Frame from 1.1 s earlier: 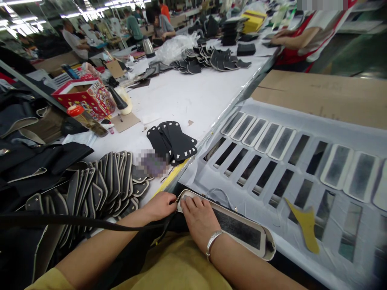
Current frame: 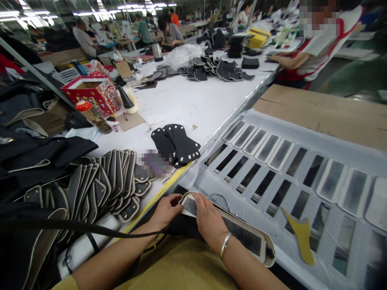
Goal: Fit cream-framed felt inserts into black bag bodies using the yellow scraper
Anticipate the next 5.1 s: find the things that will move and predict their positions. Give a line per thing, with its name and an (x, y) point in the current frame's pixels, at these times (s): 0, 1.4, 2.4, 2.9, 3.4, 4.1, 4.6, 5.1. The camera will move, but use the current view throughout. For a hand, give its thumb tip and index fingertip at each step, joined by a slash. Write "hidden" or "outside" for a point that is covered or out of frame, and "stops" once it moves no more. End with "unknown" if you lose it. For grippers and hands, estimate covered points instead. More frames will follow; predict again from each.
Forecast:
cream-framed grey felt insert: (229, 228) (230, 228) (209, 218) (212, 220) stops
black bag body: (184, 226) (185, 224) (243, 275) (195, 228) stops
left hand: (182, 207)/(186, 200) (189, 199)/(182, 197) (257, 271)/(254, 260) (257, 265)/(254, 259) (254, 264)/(258, 258) (253, 264)/(258, 261) (247, 262)/(257, 258) (248, 263)/(254, 261)
right hand: (202, 211)/(192, 194) (199, 213)/(188, 204) (264, 261)/(267, 275) (266, 258)/(259, 270) (260, 264)/(256, 266) (274, 251)/(266, 265) (266, 261)/(269, 267) (271, 260)/(266, 266)

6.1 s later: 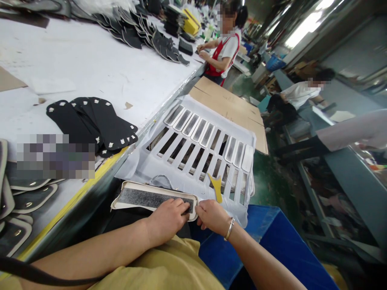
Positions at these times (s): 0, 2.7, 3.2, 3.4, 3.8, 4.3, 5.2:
cream-framed grey felt insert: (154, 200) (160, 200) (162, 200) (162, 202) (166, 207) stops
black bag body: (132, 217) (145, 216) (150, 214) (156, 223) (161, 232) (164, 229) (167, 228)
left hand: (185, 220)/(188, 218) (121, 190)/(112, 191) (126, 188)/(116, 190) (138, 193)/(137, 178) (183, 197)/(189, 198) (182, 198)/(186, 202) (181, 199)/(185, 203)

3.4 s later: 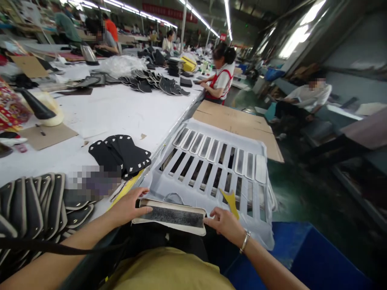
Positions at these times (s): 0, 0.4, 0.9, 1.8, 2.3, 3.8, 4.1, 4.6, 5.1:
cream-framed grey felt insert: (172, 217) (176, 221) (176, 221) (177, 223) (176, 226) (174, 228) (177, 225) (175, 219) (174, 219)
black bag body: (168, 237) (173, 246) (176, 243) (178, 243) (177, 243) (178, 242) (178, 241) (172, 239) (170, 237)
left hand: (152, 208)/(151, 196) (191, 211)/(197, 212) (191, 213)/(195, 216) (190, 213)/(194, 218) (188, 216)/(191, 216) (187, 215)/(189, 216) (181, 217)/(189, 212) (173, 210)/(181, 210) (174, 209)/(179, 211)
right hand: (205, 220)/(210, 220) (201, 211)/(199, 214) (202, 212)/(201, 215) (202, 214)/(203, 217) (200, 218)/(201, 218) (199, 219)/(197, 218) (197, 216)/(197, 218) (187, 206)/(184, 210) (180, 210)/(176, 210)

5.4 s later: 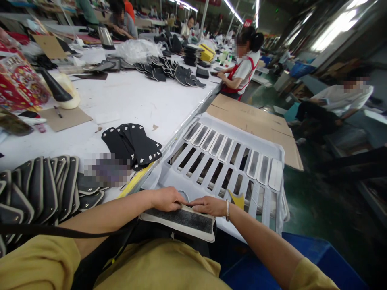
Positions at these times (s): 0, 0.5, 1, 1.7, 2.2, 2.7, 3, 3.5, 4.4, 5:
black bag body: (175, 237) (177, 239) (172, 233) (170, 232) (170, 232) (169, 232) (168, 231) (168, 231) (174, 230) (174, 235)
left hand: (180, 208)/(191, 209) (181, 211)/(187, 210) (167, 201)/(176, 200) (167, 201)/(174, 204) (157, 197)/(166, 197) (153, 196)/(162, 195) (154, 194)/(161, 194) (152, 196)/(160, 199) (152, 198)/(159, 199) (149, 202)/(160, 189)
right hand: (193, 209)/(187, 208) (189, 211)/(184, 211) (185, 207)/(180, 206) (173, 204)/(168, 203) (170, 202)/(165, 200) (165, 200)/(161, 201) (166, 199)/(160, 199) (162, 198)/(162, 203) (178, 206)/(170, 200) (175, 195)/(175, 197)

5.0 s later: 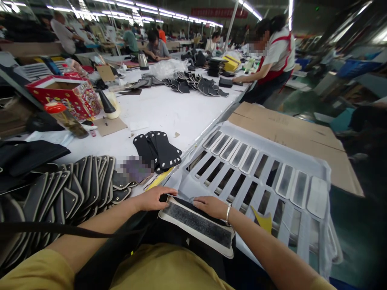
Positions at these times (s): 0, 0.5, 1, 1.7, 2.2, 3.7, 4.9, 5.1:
black bag body: (189, 243) (186, 244) (190, 251) (171, 234) (170, 236) (198, 265) (183, 250) (182, 247)
left hand: (168, 205)/(178, 194) (167, 210)/(177, 199) (176, 219)/(183, 209) (213, 250)/(213, 251) (214, 247)/(212, 253) (199, 247)/(201, 240) (180, 229)/(179, 230) (180, 226)/(178, 229)
right hand: (193, 203)/(191, 204) (176, 202)/(174, 204) (216, 213)/(211, 206) (229, 259)/(225, 258) (230, 258)/(226, 258) (219, 277)/(214, 253) (198, 257)/(197, 237) (193, 253)/(193, 234)

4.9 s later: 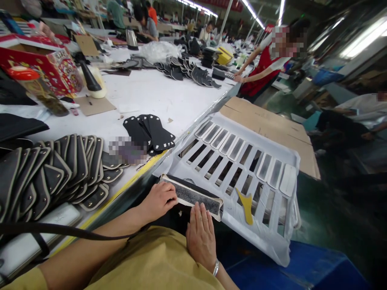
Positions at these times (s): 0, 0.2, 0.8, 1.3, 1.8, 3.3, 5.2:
black bag body: (179, 219) (178, 217) (169, 210) (163, 206) (162, 205) (163, 201) (178, 219)
left hand: (176, 201)/(175, 202) (176, 199)/(174, 202) (162, 195)/(162, 193) (161, 190)/(159, 193) (158, 193)/(158, 189) (158, 188)/(159, 191) (164, 194)/(162, 179)
right hand: (193, 224)/(192, 208) (188, 221)/(188, 206) (178, 215)/(180, 200) (170, 210)/(173, 196) (172, 210)/(173, 197) (174, 204)/(170, 193) (193, 240)/(197, 232)

